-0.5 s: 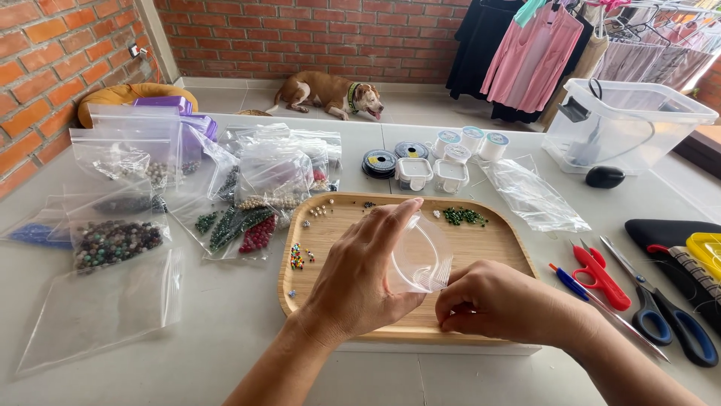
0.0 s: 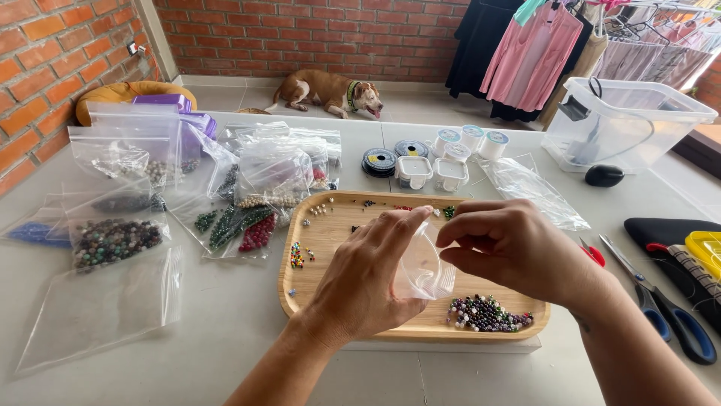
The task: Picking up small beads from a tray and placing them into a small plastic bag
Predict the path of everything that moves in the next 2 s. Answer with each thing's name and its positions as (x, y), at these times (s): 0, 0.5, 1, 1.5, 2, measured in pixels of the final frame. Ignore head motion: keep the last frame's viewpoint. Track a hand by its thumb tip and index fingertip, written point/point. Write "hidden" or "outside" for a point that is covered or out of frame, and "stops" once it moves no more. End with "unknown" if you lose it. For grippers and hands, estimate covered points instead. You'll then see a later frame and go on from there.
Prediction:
right hand: (441, 255)/(440, 253) (457, 325)/(458, 331) (467, 287)/(475, 293) (460, 320)/(460, 322) (454, 320)/(464, 329)

